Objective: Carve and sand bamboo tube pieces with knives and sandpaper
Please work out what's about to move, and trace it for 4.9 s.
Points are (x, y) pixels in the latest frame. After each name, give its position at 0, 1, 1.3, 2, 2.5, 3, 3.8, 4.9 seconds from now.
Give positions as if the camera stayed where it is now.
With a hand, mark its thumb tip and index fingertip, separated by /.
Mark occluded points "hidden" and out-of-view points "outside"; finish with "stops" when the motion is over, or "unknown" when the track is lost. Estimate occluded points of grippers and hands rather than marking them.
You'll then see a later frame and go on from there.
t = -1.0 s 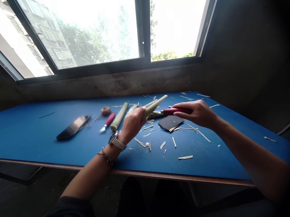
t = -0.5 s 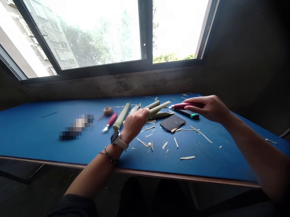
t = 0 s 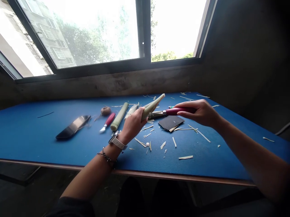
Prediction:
carving knife with a red handle: (174, 112) (198, 91) (174, 108) (174, 112) (178, 108) (192, 95) (182, 103) (174, 110)
left hand: (147, 117)/(147, 111) (146, 116)/(146, 111) (147, 116)/(146, 112) (149, 119)/(151, 112) (147, 117)/(147, 112) (145, 118)/(146, 112) (147, 120)/(148, 114) (149, 121)/(148, 119)
right hand: (178, 114)/(172, 109) (197, 99)/(194, 90) (179, 113)/(174, 106) (178, 115)/(172, 110) (183, 111)/(177, 106) (194, 100)/(189, 95) (188, 105)/(183, 102) (180, 115)/(174, 108)

